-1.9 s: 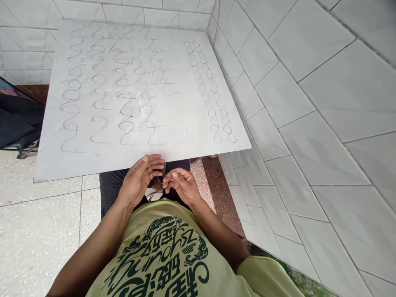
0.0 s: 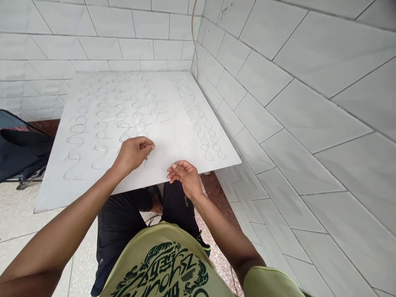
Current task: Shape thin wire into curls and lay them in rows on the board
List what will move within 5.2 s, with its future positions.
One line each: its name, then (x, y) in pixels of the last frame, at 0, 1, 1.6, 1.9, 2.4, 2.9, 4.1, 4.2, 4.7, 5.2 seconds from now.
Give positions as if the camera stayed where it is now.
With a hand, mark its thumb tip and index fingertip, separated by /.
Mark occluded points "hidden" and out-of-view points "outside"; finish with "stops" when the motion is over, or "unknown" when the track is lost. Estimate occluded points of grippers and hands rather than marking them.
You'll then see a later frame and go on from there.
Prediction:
thin wire curl: (159, 152) (158, 127) (162, 127) stops
thin wire curl: (209, 156) (209, 156) (209, 156) (209, 156) (199, 157) (199, 172) (173, 191) (172, 192) (168, 187) (170, 191)
left hand: (155, 147)/(154, 148) (158, 120)/(156, 119) (154, 136)/(153, 139) (155, 169)/(156, 169) (164, 181)/(164, 181) (171, 187)/(171, 186) (173, 193)/(176, 196) (174, 195)/(176, 200) (163, 190)/(168, 185) (165, 196)/(169, 196)
right hand: (173, 164)/(174, 168) (168, 132)/(168, 135) (210, 163)/(204, 157) (203, 170)/(206, 157) (205, 174)/(202, 165) (207, 176)/(204, 176) (178, 187)/(175, 176) (176, 188)/(170, 181) (171, 182)/(176, 197) (166, 197)/(171, 207)

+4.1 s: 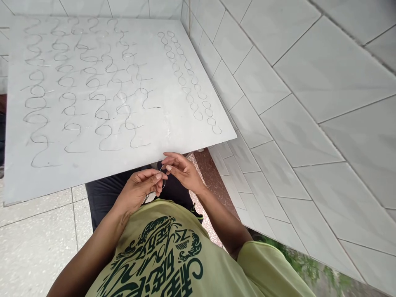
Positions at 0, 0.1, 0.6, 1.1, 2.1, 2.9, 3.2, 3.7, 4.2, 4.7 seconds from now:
thin wire curl: (163, 172) (162, 173) (157, 168) (159, 172) (148, 165) (149, 173) (152, 174) (148, 180) stops
left hand: (162, 175)/(166, 177) (163, 177)/(166, 181) (151, 173)/(156, 167) (154, 179)/(158, 178) (148, 179)/(150, 176) (145, 174)/(146, 174) (139, 169)/(145, 165) (140, 169)/(145, 169) (129, 168)/(131, 178) (132, 164)/(125, 175)
right hand: (168, 168)/(163, 156) (165, 169)/(159, 162) (160, 163)/(166, 177) (154, 180)/(162, 189) (156, 161)/(154, 175) (156, 164)/(155, 175) (161, 165)/(159, 177) (156, 173)/(155, 181) (158, 177)/(158, 184) (156, 181)/(157, 188)

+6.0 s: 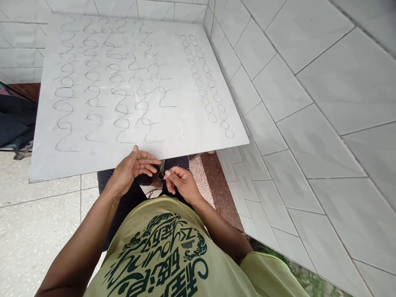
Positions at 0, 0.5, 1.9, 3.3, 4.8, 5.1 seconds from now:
thin wire curl: (159, 172) (163, 169) (162, 170) (175, 113) (169, 109) (169, 109)
thin wire curl: (212, 118) (212, 118) (212, 118) (212, 118) (212, 118) (201, 123)
left hand: (138, 146)/(154, 159) (162, 169)/(163, 167) (162, 170)/(163, 168) (159, 176)/(158, 168) (160, 184)/(160, 180) (160, 184)/(161, 180)
right hand: (167, 172)/(166, 179) (168, 167)/(166, 174) (174, 160)/(167, 173) (182, 123)/(182, 133) (199, 128)/(207, 118) (192, 144)/(198, 133)

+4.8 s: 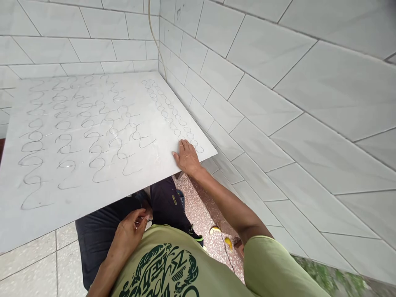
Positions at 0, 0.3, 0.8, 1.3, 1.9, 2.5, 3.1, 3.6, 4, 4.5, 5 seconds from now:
thin wire curl: (181, 142) (172, 149) (168, 163) (171, 181) (156, 190) (145, 191) (142, 189) (145, 192) (145, 195) (140, 192) (144, 200)
left hand: (147, 217)/(147, 212) (147, 216)/(148, 212) (148, 218)/(149, 214) (149, 209)/(148, 203) (146, 200)/(136, 183) (145, 197)/(146, 196) (145, 197)/(144, 198) (146, 201)/(146, 202) (141, 198)/(142, 197) (141, 198)/(141, 197) (139, 198)/(140, 190)
right hand: (174, 153)/(179, 142) (170, 168)/(173, 157) (180, 178)/(172, 170) (175, 177)/(175, 179) (163, 185)/(164, 187) (160, 186)/(158, 184) (152, 190)/(155, 200) (150, 186)/(151, 197) (151, 189)/(149, 197) (152, 189)/(149, 197) (154, 188)/(154, 197)

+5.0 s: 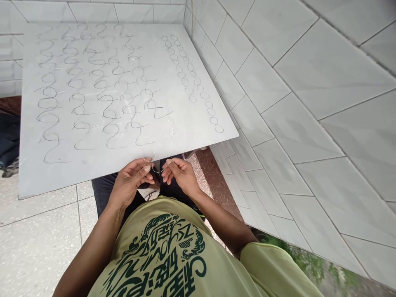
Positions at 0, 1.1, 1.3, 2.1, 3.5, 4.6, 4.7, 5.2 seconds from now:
thin wire curl: (156, 170) (155, 173) (154, 172) (150, 165) (150, 174) (151, 178) stops
left hand: (150, 168)/(151, 161) (143, 157)/(150, 159) (151, 165)/(154, 163) (150, 173)/(154, 169) (155, 186)/(159, 184) (149, 173)/(150, 170) (150, 173)/(151, 170) (150, 176)/(152, 174)
right hand: (166, 160)/(164, 169) (168, 164)/(165, 173) (165, 165)/(163, 171) (161, 169)/(158, 176) (155, 169)/(150, 166) (168, 173)/(163, 169) (166, 174)/(161, 171) (163, 174)/(158, 174)

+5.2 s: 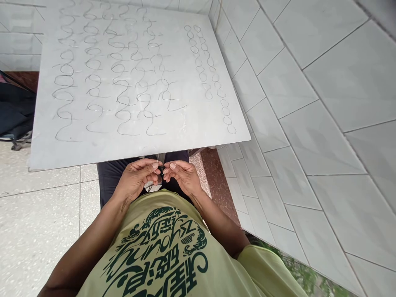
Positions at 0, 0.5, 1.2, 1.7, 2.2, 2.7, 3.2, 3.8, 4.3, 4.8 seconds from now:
thin wire curl: (160, 167) (159, 167) (152, 174) (147, 172) (158, 158) (158, 157) (160, 155) (162, 158) (151, 155) (156, 162)
left hand: (159, 166)/(160, 163) (152, 160)/(158, 155) (133, 142)/(148, 152) (120, 142)/(143, 150) (126, 140)/(141, 140) (145, 150)/(145, 144) (144, 146)/(152, 143) (157, 158)/(160, 154) (156, 160)/(161, 158) (157, 159)/(161, 160)
right hand: (171, 165)/(166, 164) (169, 168)/(164, 170) (166, 173)/(160, 179) (163, 170)/(157, 176) (172, 159)/(167, 164) (172, 158)/(166, 163) (173, 155)/(165, 160) (167, 160)/(164, 162) (165, 161)/(162, 170) (166, 164)/(164, 171)

